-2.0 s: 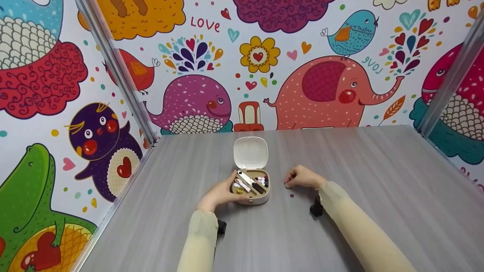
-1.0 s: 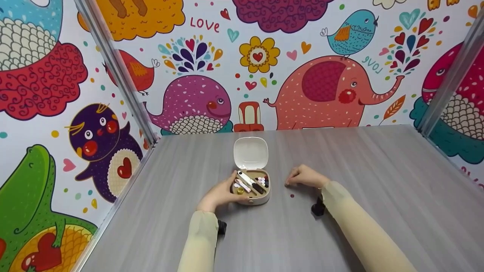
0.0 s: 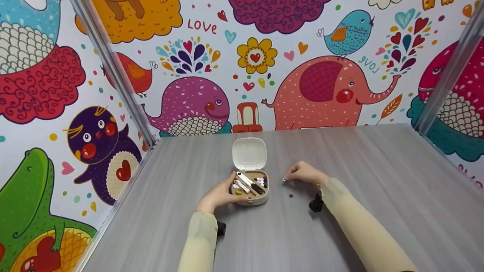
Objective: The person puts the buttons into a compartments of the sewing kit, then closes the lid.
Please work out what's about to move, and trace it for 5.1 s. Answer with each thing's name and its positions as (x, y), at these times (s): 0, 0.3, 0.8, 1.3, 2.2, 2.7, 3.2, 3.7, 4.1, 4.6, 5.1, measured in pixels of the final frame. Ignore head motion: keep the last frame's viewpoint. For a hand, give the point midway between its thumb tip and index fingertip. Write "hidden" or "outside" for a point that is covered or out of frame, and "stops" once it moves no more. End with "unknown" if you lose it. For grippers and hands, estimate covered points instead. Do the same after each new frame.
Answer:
light blue button: (284, 180) (284, 178) (279, 172) (271, 170) (259, 174) stops
right hand: (286, 183) (284, 181) (280, 177) (269, 174) (259, 177) (259, 178) (259, 179) (271, 177) (289, 186) (290, 198) (290, 199)

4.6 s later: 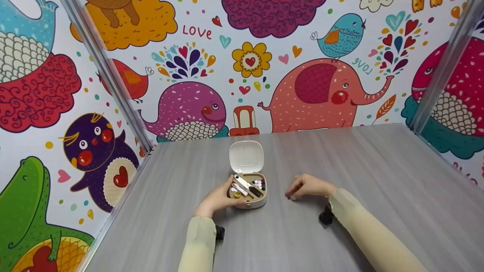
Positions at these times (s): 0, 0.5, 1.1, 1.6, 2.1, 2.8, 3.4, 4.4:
dark red button: (289, 198) (289, 198) (289, 199) (290, 198) (291, 196) (290, 185) (287, 180) (267, 176)
right hand: (288, 200) (288, 201) (288, 201) (290, 201) (290, 198) (290, 186) (287, 181) (266, 178)

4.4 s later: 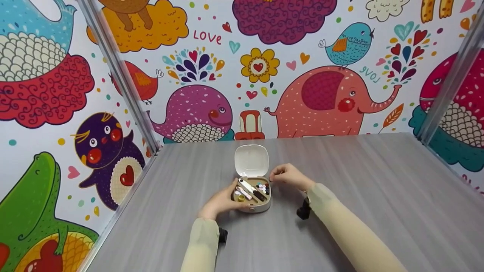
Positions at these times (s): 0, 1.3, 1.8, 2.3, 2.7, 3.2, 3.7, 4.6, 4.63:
left hand: (243, 194) (243, 194) (243, 194) (243, 194) (244, 194) (243, 194) (242, 191) (241, 160) (241, 160)
right hand: (270, 183) (262, 185) (269, 183) (266, 193) stops

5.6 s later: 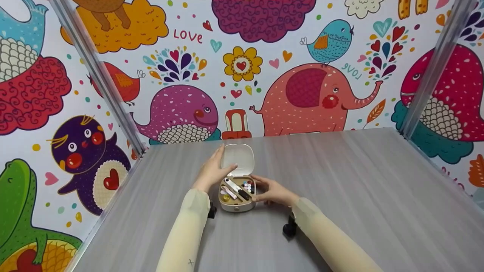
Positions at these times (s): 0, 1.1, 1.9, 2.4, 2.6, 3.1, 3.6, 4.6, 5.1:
left hand: (230, 157) (228, 156) (228, 159) (229, 161) (229, 160) (228, 160) (229, 163) (229, 168) (227, 174)

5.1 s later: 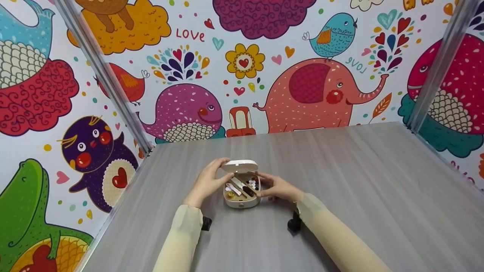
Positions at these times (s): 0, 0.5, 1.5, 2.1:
left hand: (231, 170) (231, 177) (234, 194) (235, 196)

